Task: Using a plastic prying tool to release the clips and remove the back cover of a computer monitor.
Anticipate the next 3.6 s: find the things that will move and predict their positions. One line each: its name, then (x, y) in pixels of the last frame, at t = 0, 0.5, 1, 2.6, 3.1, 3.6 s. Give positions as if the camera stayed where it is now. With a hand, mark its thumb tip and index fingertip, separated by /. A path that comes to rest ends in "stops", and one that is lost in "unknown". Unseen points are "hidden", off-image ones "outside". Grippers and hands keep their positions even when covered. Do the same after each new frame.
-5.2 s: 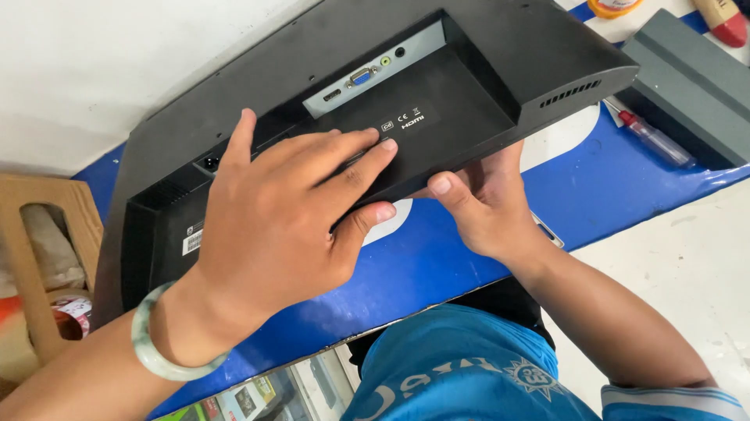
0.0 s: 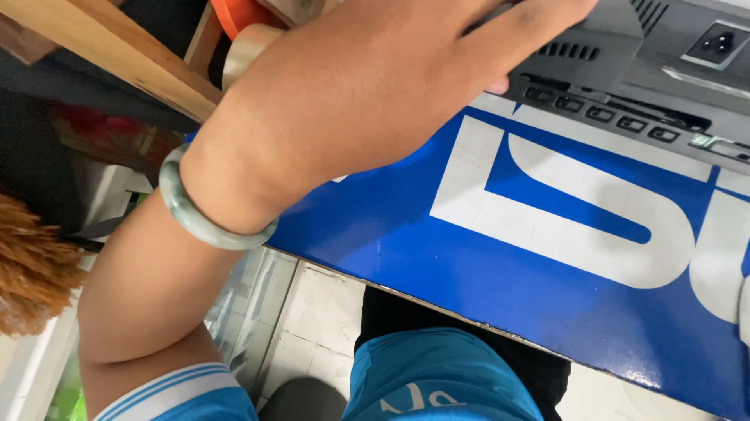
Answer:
black computer monitor: (668, 64) (681, 104) (687, 122) outside (703, 92) outside
left hand: (456, 5)/outside (615, 117)/(658, 79) outside outside outside outside

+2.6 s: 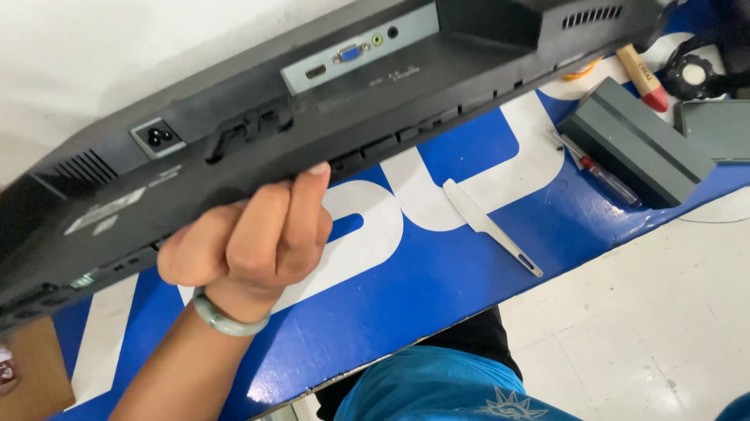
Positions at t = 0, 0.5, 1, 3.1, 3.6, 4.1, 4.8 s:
black computer monitor: (275, 134) (261, 115) (247, 129) (169, 296) (204, 340) (322, 266) (374, 181)
left hand: (285, 171)/(306, 163) (255, 176)/(289, 154) (303, 176)/(315, 167) outside/(162, 364) outside/(215, 402) (150, 384)/(209, 346) (199, 190)/(179, 156)

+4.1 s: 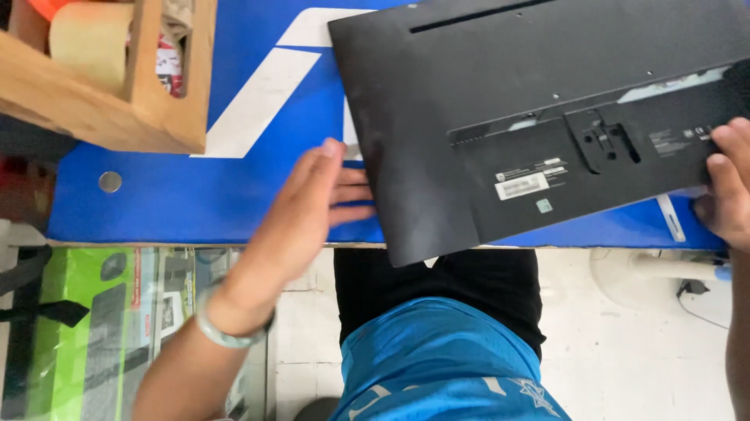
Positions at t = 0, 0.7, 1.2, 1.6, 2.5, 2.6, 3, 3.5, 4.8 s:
black computer monitor: (574, 111) (557, 98) (588, 116) (519, 179) (526, 178) (550, 177) (540, 135) (560, 111) (547, 80)
white plastic prying tool: (668, 213) (668, 213) (668, 213) (668, 213) (668, 213) (668, 213) hidden hidden (704, 182)
left hand: (350, 155)/(373, 163) (433, 16)/outside (431, 12)/(395, 34) (342, 206)/(303, 150) (356, 285)/(383, 292) (329, 254)/(356, 247) (269, 72)/(326, 27) outside (518, 220)/(551, 199)

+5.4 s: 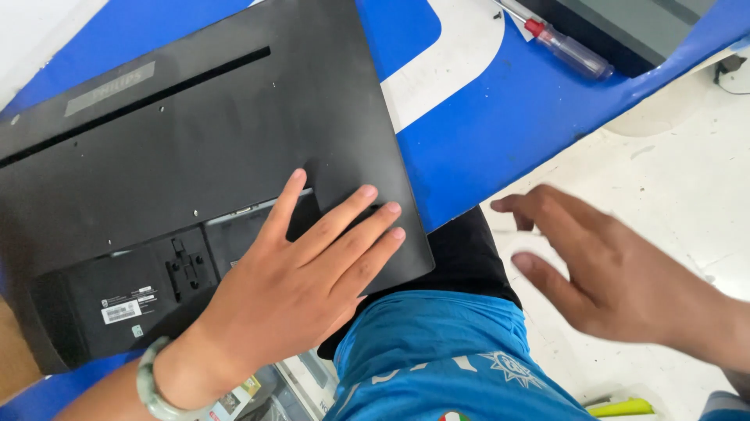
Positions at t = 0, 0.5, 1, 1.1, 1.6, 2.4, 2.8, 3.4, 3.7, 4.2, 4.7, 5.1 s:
black computer monitor: (182, 187) (194, 143) (200, 124) (197, 136) (196, 200) (231, 210) (226, 206) (196, 217) (194, 208) (181, 203) (117, 179) (112, 184)
white plastic prying tool: (530, 248) (458, 281) (470, 270) (474, 269) (455, 272) (384, 282) (377, 278) (350, 292) (348, 291) (349, 289) (340, 224) (332, 209)
left hand: (372, 277)/(400, 231) (395, 244)/(429, 213) (393, 242)/(422, 214) (371, 265)/(405, 210) (333, 283)/(351, 263) (352, 293)/(424, 253) (368, 277)/(428, 239) (283, 289)/(282, 268) (311, 293)/(309, 260) (333, 288)/(326, 267) (274, 243)/(277, 244) (257, 238)/(251, 261)
right hand: (527, 247)/(498, 223) (462, 288)/(463, 275) (477, 284)/(458, 255) (476, 279)/(472, 257) (419, 273)/(434, 266) (384, 292)/(378, 296) (376, 289)/(368, 288) (345, 300)/(361, 323) (343, 296)/(359, 329) (341, 297)/(356, 315) (341, 232)/(347, 259) (330, 209)/(337, 239)

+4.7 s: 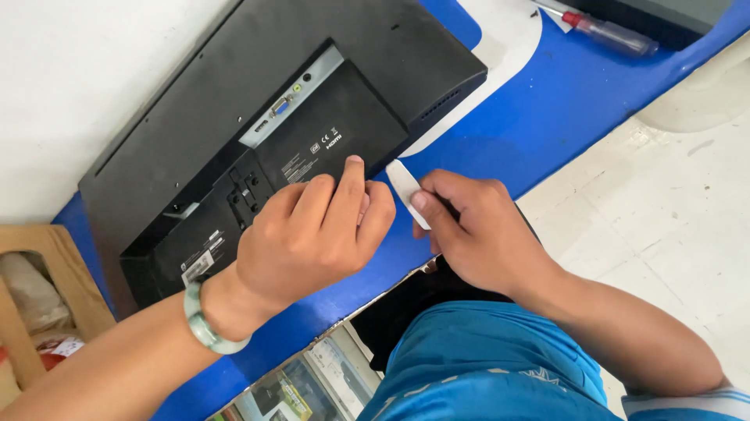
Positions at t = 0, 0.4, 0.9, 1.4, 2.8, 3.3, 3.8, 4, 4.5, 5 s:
black computer monitor: (240, 140) (237, 143) (234, 137) (229, 156) (237, 152) (241, 147) (233, 151) stops
white plastic prying tool: (410, 195) (403, 180) (398, 171) (392, 148) (441, 144) (428, 148) (435, 125) (439, 121) (436, 117) (435, 111)
left hand: (368, 188)/(365, 198) (354, 183)/(345, 211) (336, 180)/(340, 203) (342, 197)/(319, 183) (380, 162)/(366, 156) (374, 173)/(366, 159) (359, 158)/(352, 147) (361, 158)/(351, 151) (371, 160)/(355, 158) (368, 159)/(356, 155)
right hand: (414, 199)/(419, 227) (404, 176)/(410, 207) (396, 166)/(403, 199) (387, 143)/(414, 184) (416, 111)/(434, 168) (418, 124)/(431, 153) (429, 116)/(445, 159) (433, 113)/(443, 149) (427, 105)/(449, 156) (438, 86)/(441, 132)

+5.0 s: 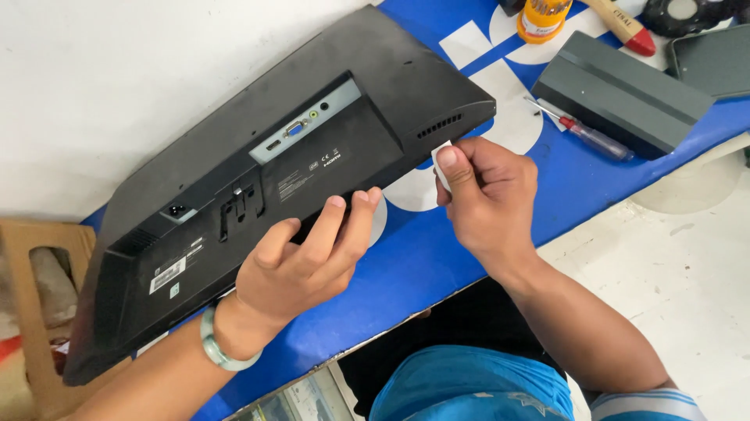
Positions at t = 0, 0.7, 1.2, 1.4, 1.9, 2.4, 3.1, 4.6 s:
black computer monitor: (248, 173) (248, 171) (246, 169) (247, 169) (248, 171) (252, 169) (290, 141) (307, 99)
white plastic prying tool: (442, 164) (449, 154) (447, 191) (450, 187) (450, 190) (449, 184) (451, 199) (532, 167)
left hand: (374, 197)/(364, 192) (366, 212)/(373, 195) (380, 223)/(358, 219) (378, 225)/(361, 221) (379, 230)/(362, 228) (380, 231)/(363, 228) (425, 197)/(498, 125) (419, 186)/(471, 131)
right hand: (448, 143)/(445, 183) (449, 149)/(464, 171) (433, 193)/(425, 205) (436, 184)/(438, 212) (436, 191)/(445, 216) (440, 182)/(450, 189) (445, 197)/(445, 201) (529, 175)/(521, 138)

